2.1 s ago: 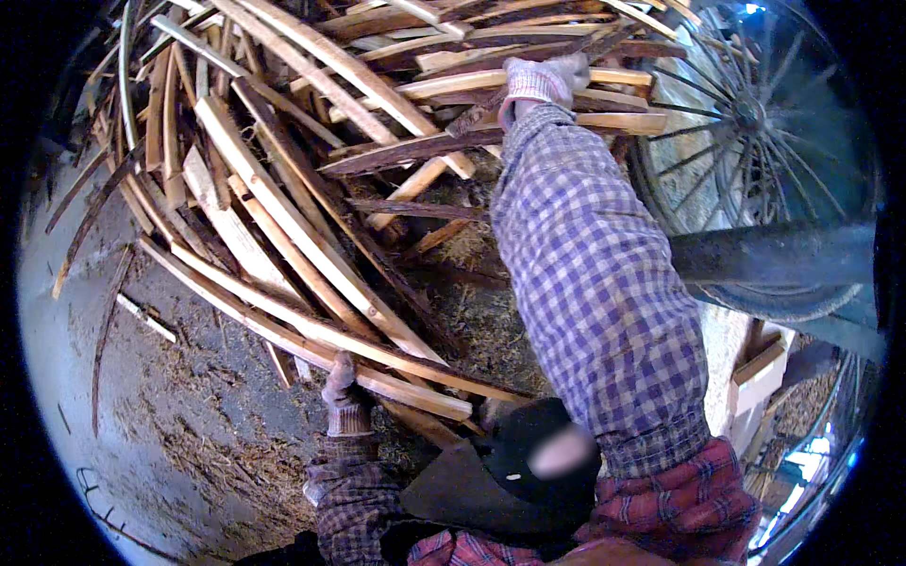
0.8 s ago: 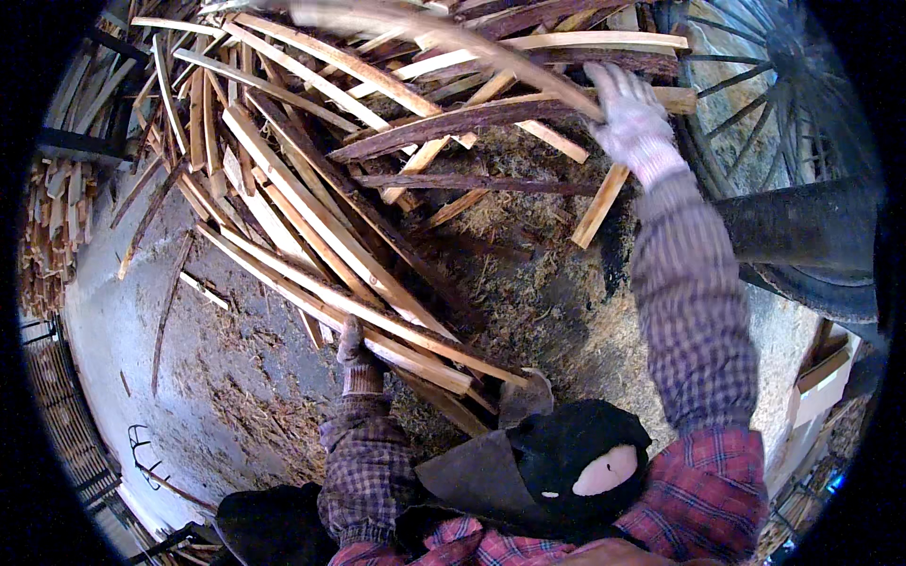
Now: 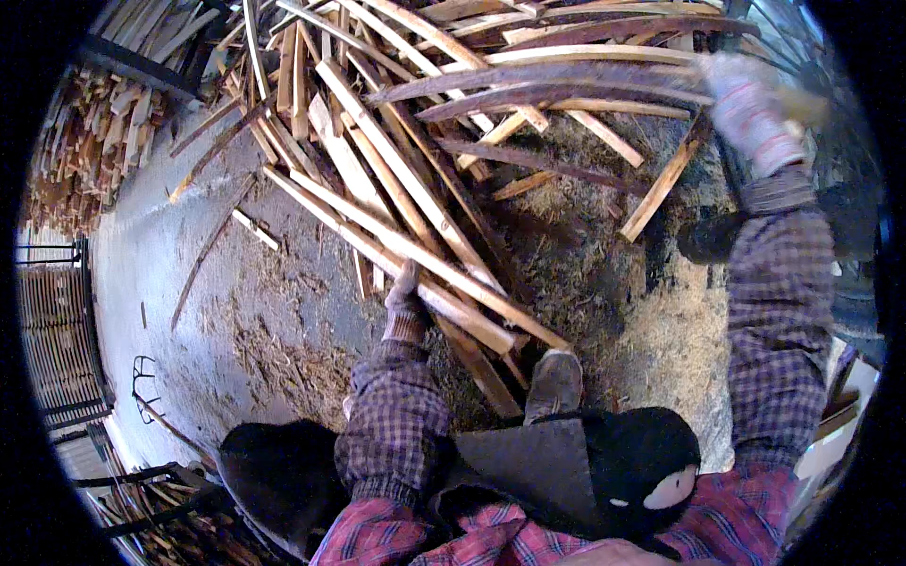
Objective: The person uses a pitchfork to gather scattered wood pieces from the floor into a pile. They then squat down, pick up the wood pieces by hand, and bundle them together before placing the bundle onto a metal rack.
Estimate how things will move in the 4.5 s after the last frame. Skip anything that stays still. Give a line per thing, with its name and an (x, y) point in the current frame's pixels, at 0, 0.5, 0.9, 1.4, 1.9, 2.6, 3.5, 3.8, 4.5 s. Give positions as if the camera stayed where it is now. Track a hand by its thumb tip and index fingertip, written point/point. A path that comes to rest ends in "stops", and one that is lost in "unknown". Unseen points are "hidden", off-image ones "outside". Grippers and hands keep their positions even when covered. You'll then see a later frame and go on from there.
bundle of pale and bark-edged wood slats: (396, 262) (406, 258) (408, 265) (405, 273) (410, 270) (411, 263) (400, 280) (400, 272) (402, 262)
wide bark-covered wood slats: (559, 82) (396, 86) (435, 175) stops
thin dark bark strip: (538, 164) (538, 164) (538, 164) (582, 187) (564, 226) (514, 201) stops
orange wood slat with bark patches: (665, 177) (665, 177) (665, 177) (689, 188) (697, 181) (560, 175) hidden hidden hidden
bunch of long pale slats with dark bark edges: (595, 57) (595, 57) (595, 57) (595, 57) (595, 57) (595, 57) (535, 71) (533, 61) (530, 70)
left hand: (420, 252)/(430, 247) (390, 264)/(415, 249) (411, 266)/(428, 252) (404, 263)/(419, 255) (405, 266)/(424, 257) (414, 260)/(431, 255) (398, 281)/(412, 275) (400, 273)/(414, 268) (408, 266)/(420, 261)
right hand: (737, 85)/(722, 63) (489, 204)/(510, 150) (560, 194)/(597, 160) (680, 188)/(692, 199) (641, 289)/(663, 264) (705, 253)/(695, 205) (651, 101)/(657, 49) (651, 107)/(657, 57) (594, 169)/(613, 128)

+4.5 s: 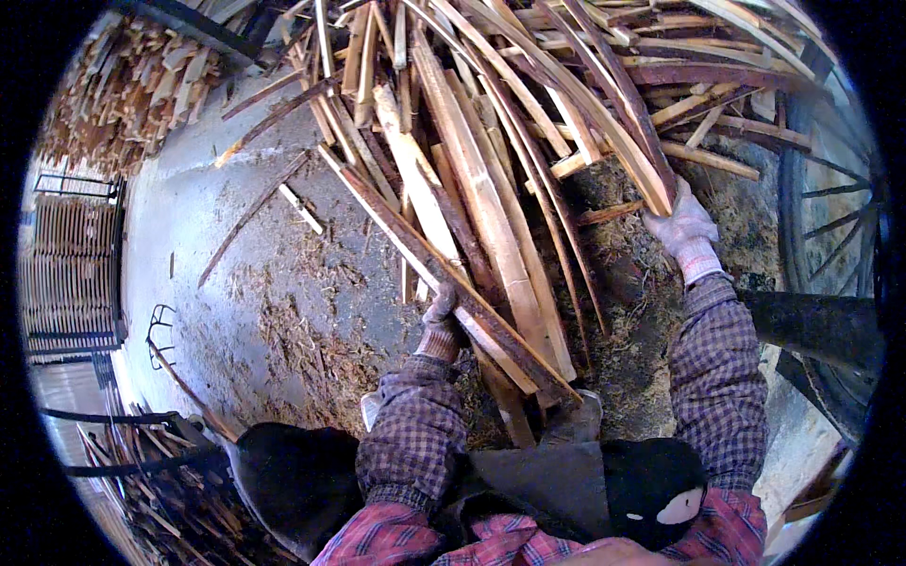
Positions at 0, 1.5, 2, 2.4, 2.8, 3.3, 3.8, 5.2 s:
bunch of long pale slats with dark bark edges: (602, 99) (512, 116) (532, 110) (519, 143) (491, 194) stops
small bunch of split wood slats: (672, 110) (672, 110) (672, 110) (672, 110) (672, 110) (651, 129) (695, 173) (690, 185)
right hand: (649, 216)/(675, 176) (503, 301)/(550, 237) (520, 121)/(549, 105) (558, 229)/(589, 221) (601, 206)/(625, 213) (607, 134)/(615, 146) (604, 189)/(624, 187) (673, 167)/(681, 184)

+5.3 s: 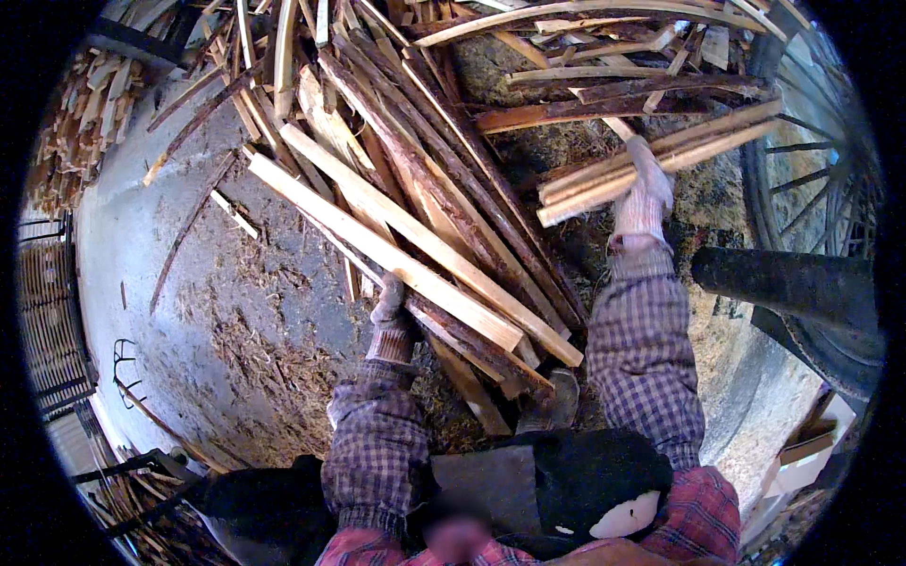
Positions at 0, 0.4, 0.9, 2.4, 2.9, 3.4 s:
bundle of pale and bark-edged wood slats: (391, 265) (394, 256) (410, 241) (337, 280) (350, 276) (351, 279)
small bunch of split wood slats: (658, 160) (698, 205) (423, 144) (400, 205) (437, 205) (445, 253)
left hand: (395, 266)/(413, 259) (395, 266)/(415, 255) (433, 259)/(431, 256) (366, 265)/(382, 252) (344, 279)/(359, 265) (355, 293)/(370, 279)
right hand: (634, 140)/(640, 158) (623, 215)/(645, 179) (500, 249)/(545, 190) (418, 297)/(452, 287) (471, 269)/(454, 263) (437, 321)/(450, 297)

